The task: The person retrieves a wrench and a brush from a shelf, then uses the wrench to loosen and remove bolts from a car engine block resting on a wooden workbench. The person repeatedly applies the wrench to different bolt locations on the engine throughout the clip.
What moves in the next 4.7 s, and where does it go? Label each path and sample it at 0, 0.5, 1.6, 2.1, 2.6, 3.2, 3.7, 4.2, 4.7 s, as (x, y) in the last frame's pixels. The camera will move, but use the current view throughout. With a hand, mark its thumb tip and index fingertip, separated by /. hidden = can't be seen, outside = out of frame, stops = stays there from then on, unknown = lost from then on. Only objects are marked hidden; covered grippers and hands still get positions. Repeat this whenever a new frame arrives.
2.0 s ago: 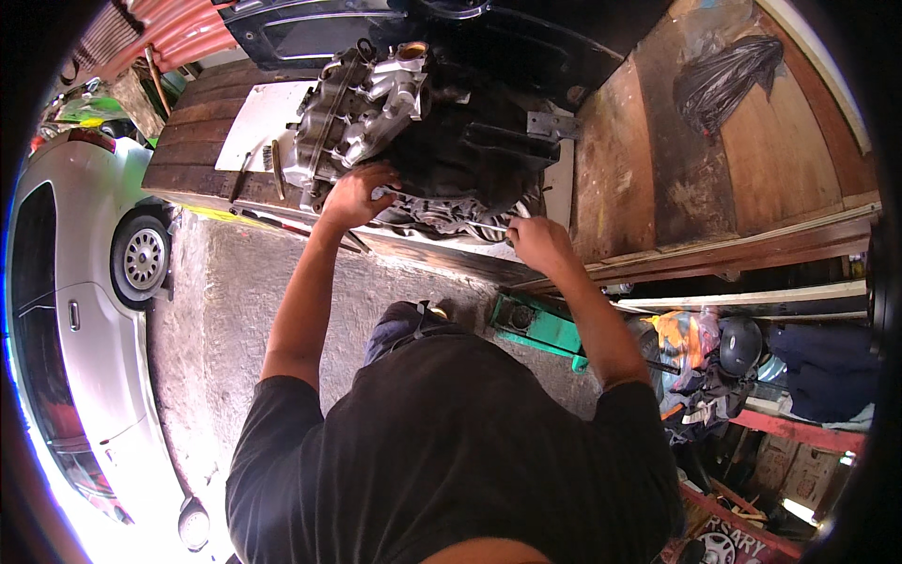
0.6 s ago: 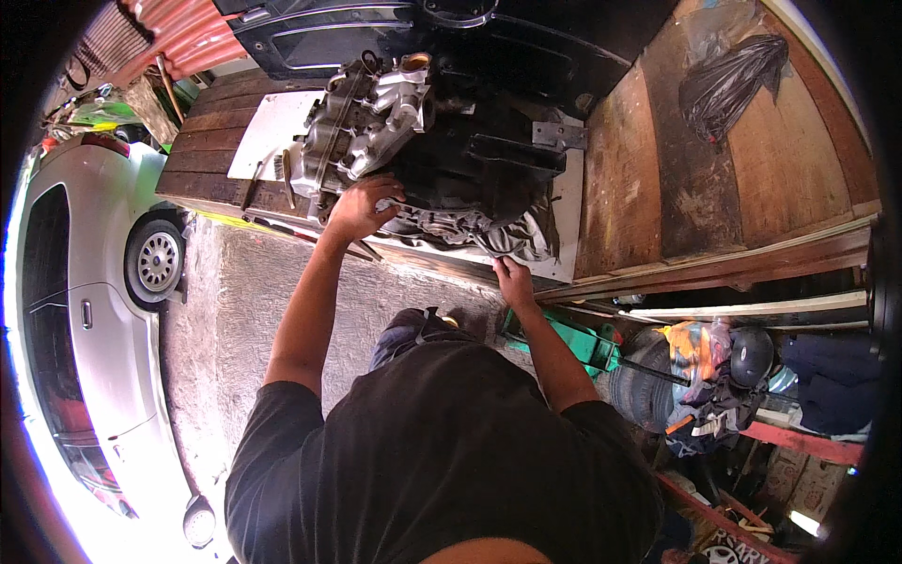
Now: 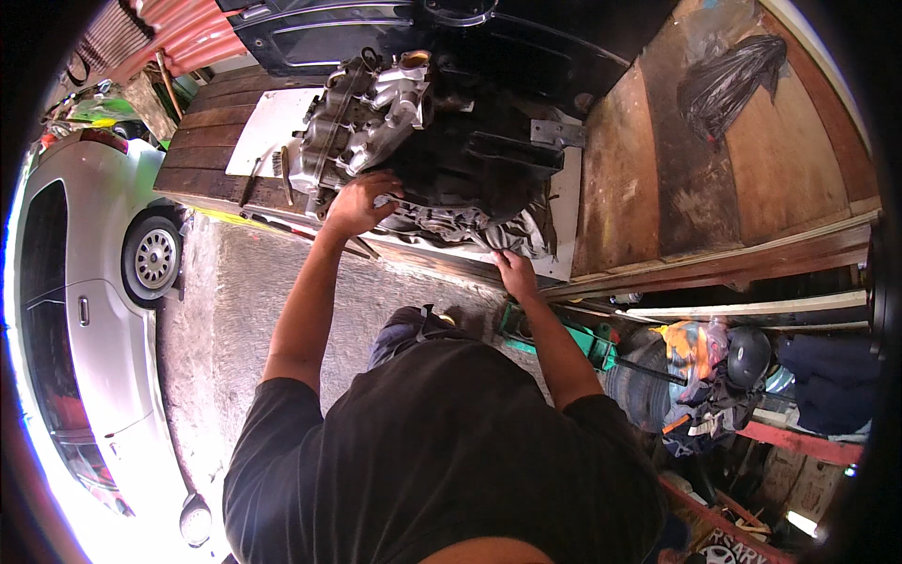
silver wrench: (490, 247) (494, 235) (485, 255) (486, 250) (498, 236) (509, 235) (485, 253) (486, 250) (497, 235)
right hand: (493, 254)/(499, 257) (506, 238)/(517, 239) (488, 262)/(484, 266) (487, 257)/(488, 258) (506, 240)/(514, 242) (511, 245)/(510, 245) (486, 260)/(482, 266) (484, 255)/(484, 256) (504, 240)/(516, 242)

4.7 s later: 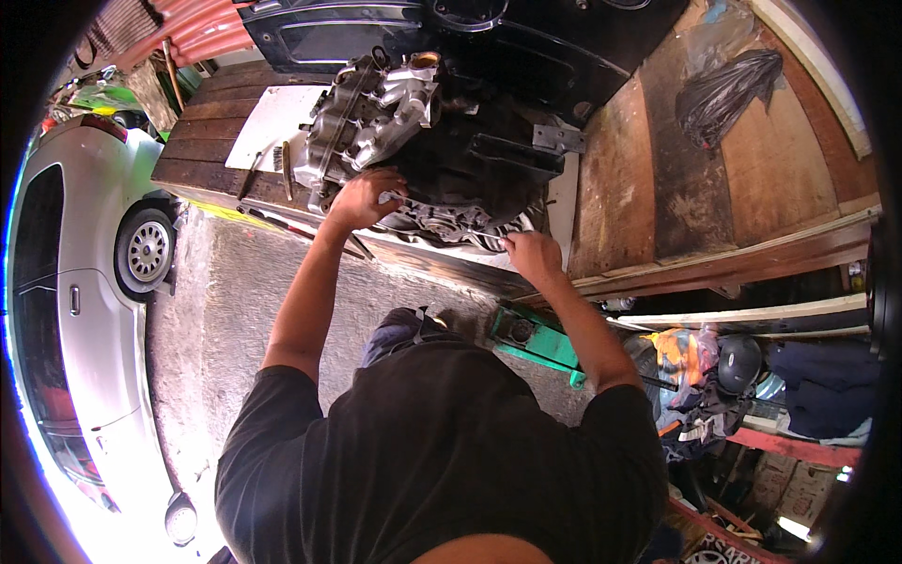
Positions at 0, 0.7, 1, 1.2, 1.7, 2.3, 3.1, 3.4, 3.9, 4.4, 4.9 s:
silver wrench: (495, 237) (501, 245) (480, 253) (476, 251) (483, 250) (488, 234) (478, 253) (477, 252) (491, 247) (487, 233) (483, 253)
right hand: (502, 242)/(513, 245) (502, 253)/(501, 258) (480, 259)/(478, 264) (476, 259)/(475, 262) (480, 255)/(483, 256) (496, 235)/(506, 237) (476, 258)/(473, 265) (475, 259)/(473, 264) (495, 250)/(501, 248) (503, 242)/(507, 243) (485, 258)/(481, 262)

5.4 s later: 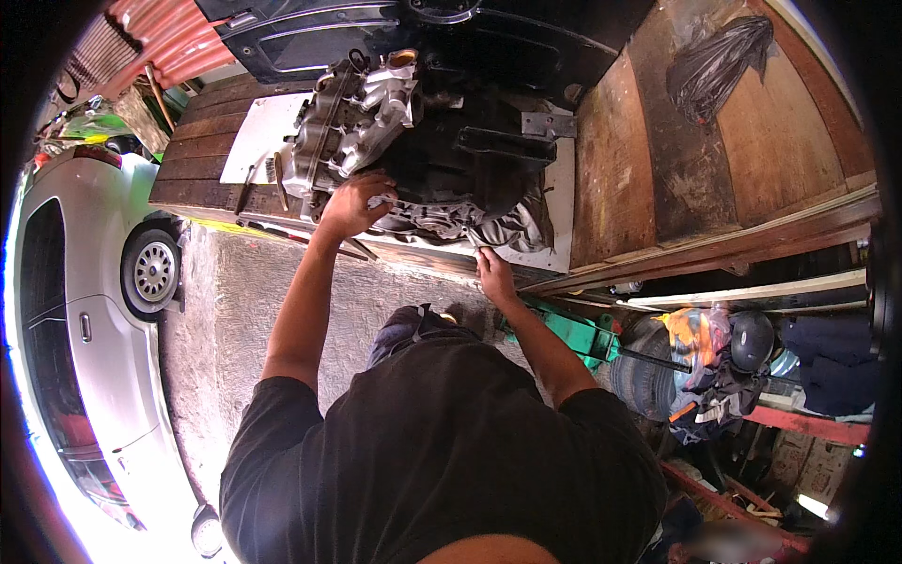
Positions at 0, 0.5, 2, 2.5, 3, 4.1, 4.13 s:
silver wrench: (478, 248) (490, 241) (468, 250) (487, 241) (481, 228) (473, 253) (473, 253)
right hand: (476, 255)/(478, 254) (500, 245)/(504, 239) (469, 258)/(467, 259) (498, 251)/(496, 241) (500, 235)/(501, 235) (476, 262)/(473, 262) (476, 262)/(473, 262)

